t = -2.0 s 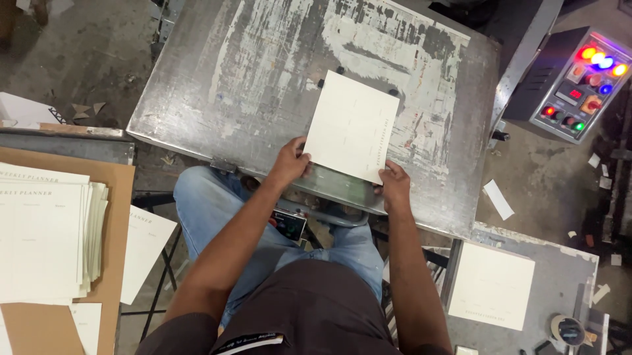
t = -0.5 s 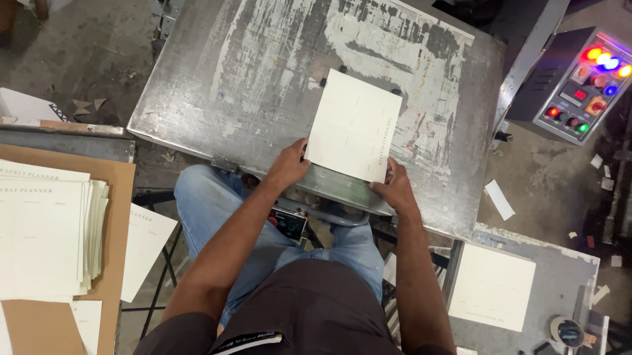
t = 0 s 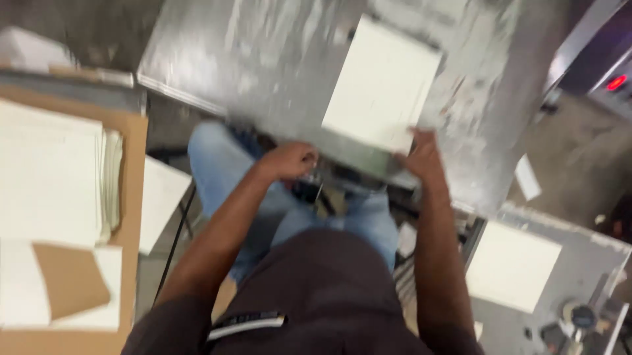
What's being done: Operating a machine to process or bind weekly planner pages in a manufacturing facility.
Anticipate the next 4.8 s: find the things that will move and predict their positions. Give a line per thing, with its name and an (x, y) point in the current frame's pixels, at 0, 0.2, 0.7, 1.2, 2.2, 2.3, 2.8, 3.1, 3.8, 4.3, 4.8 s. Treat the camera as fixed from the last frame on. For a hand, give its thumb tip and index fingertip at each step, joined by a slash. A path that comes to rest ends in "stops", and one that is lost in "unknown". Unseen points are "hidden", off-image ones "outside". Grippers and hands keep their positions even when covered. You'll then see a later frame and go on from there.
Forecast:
left hand: (313, 163)/(314, 160) (310, 183)/(311, 182) (319, 187)/(309, 183) (322, 189)/(312, 185) (317, 196)/(324, 190) (317, 195)/(323, 189) (317, 197)/(323, 191) (318, 198)/(323, 192) (329, 159)/(340, 143) (326, 139)/(330, 123) (323, 143)/(333, 122)
right hand: (395, 157)/(409, 130) (396, 152)/(411, 125) (390, 143)/(410, 122) (398, 134)/(415, 125) (410, 227)/(410, 228) (406, 261)/(406, 257) (401, 219)/(404, 219) (390, 203)/(393, 197) (408, 165)/(409, 159) (426, 143)/(419, 151) (416, 141)/(410, 139)

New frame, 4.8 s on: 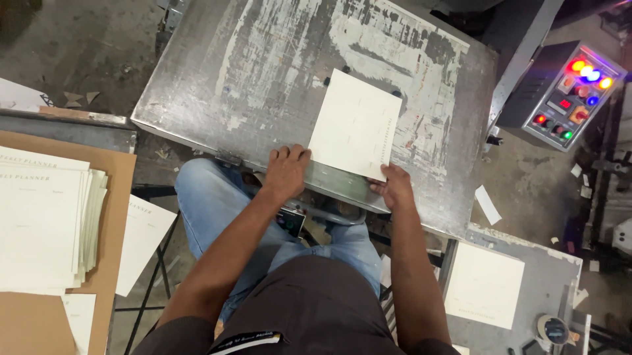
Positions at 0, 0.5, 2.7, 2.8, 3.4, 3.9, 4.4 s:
cream weekly planner sheets: (354, 125) (340, 152) hidden hidden hidden hidden hidden
cream weekly planner sheets: (485, 285) (485, 285) (485, 285) (489, 270) (497, 277) stops
left hand: (299, 172)/(307, 152) (297, 174)/(295, 168) (113, 201)/(113, 194) (119, 206)/(118, 198) (153, 210)/(156, 203) (168, 208)/(169, 203) (207, 204)/(206, 192)
right hand: (385, 165)/(380, 163) (376, 194)/(373, 183) (443, 250)/(463, 246) (440, 258)/(468, 256) (457, 276)/(469, 271) (451, 279)/(463, 275) (501, 281)/(498, 286)

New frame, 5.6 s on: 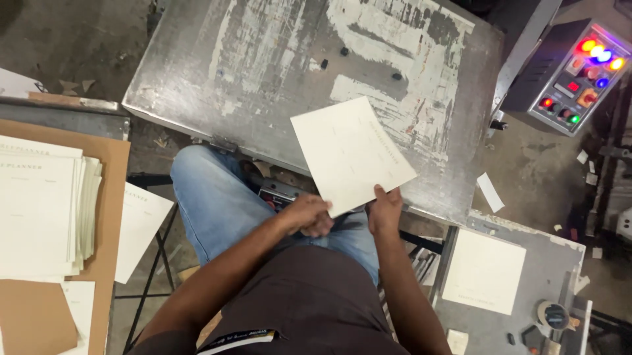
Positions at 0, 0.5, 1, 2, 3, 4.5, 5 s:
cream weekly planner sheets: (353, 155) (362, 131) (365, 143) (364, 147) (352, 119) (353, 117) (345, 109)
left hand: (326, 200)/(330, 206) (318, 111)/(310, 73) (311, 132)/(313, 119) (300, 135)/(301, 128) (311, 149)/(310, 132) (301, 151)/(294, 133) (287, 216)/(285, 212)
right hand: (376, 186)/(382, 172) (398, 167)/(399, 157) (400, 166)/(408, 153) (428, 161)/(429, 153) (379, 167)/(375, 164) (371, 178)/(377, 158) (366, 173)/(376, 149)

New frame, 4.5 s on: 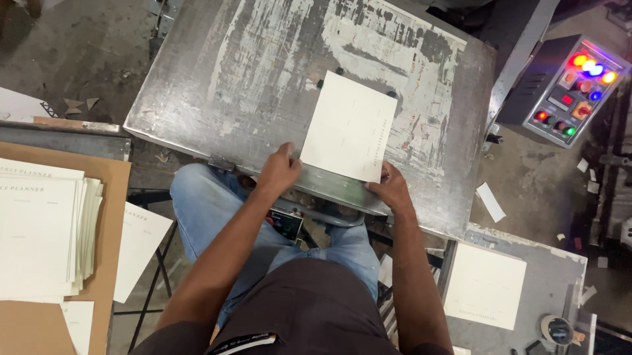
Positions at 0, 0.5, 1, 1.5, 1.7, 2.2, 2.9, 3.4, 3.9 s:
cream weekly planner sheets: (349, 126) (341, 118) (342, 120) (347, 107) (366, 55) hidden hidden (400, 38) (400, 38)
left hand: (298, 161)/(292, 144) (288, 226)/(286, 222) (291, 229)/(282, 216) (285, 238)/(282, 232) (280, 231)/(290, 222) (294, 212)/(303, 203) (301, 204)/(308, 197) (300, 214)/(305, 210) (311, 186)/(320, 165)
right hand: (368, 186)/(373, 165) (363, 181)/(373, 157) (356, 172)/(375, 151) (366, 143)/(382, 140) (402, 82)/(416, 82) (389, 215)/(391, 210) (398, 250)/(396, 253) (373, 227)/(374, 222) (382, 199)/(382, 190)

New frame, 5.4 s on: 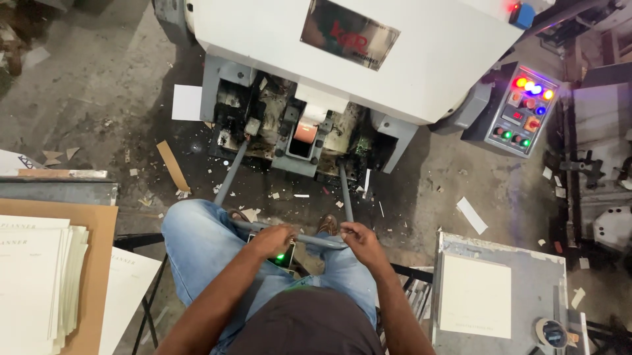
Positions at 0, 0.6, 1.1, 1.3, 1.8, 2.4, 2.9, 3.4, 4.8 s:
cream weekly planner sheets: (362, 70) (362, 70) (362, 70) (331, 146) (333, 147) (333, 146) (334, 152) (315, 185) outside
left hand: (287, 240)/(293, 237) (296, 240)/(301, 231) (296, 198)/(294, 176) (291, 194)/(284, 175) (291, 195)/(286, 175) (289, 193)/(286, 174) (287, 191)/(286, 177) (276, 206)/(279, 203) (84, 278)/(71, 276)
right hand: (343, 235)/(341, 225) (341, 225)/(338, 216) (370, 197)/(373, 190) (372, 188)/(372, 185) (367, 179)/(367, 184) (371, 173)/(368, 180) (365, 185)/(363, 182) (354, 215)/(352, 203) (307, 222)/(304, 214)

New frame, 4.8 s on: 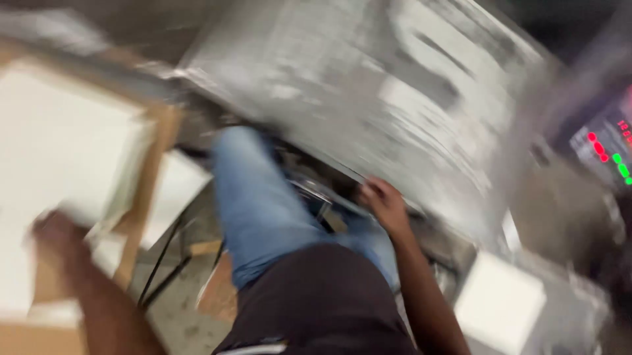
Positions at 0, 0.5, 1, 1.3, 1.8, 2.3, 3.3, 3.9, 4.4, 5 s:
cream weekly planner sheets: (501, 304) (501, 304) (488, 297) (492, 299) (511, 303) (419, 151) (413, 145) (410, 157) (414, 159) (424, 147)
left hand: (133, 174)/(122, 167) (200, 110)/(194, 106) unknown
right hand: (367, 189)/(364, 180) (458, 264)/(474, 260) (448, 288)/(465, 288) (453, 293)/(463, 292) (503, 306)/(497, 308) (427, 208)/(425, 198) (428, 189)/(432, 176) (431, 185)/(440, 174) (458, 187)/(472, 172) (472, 186)/(472, 178)

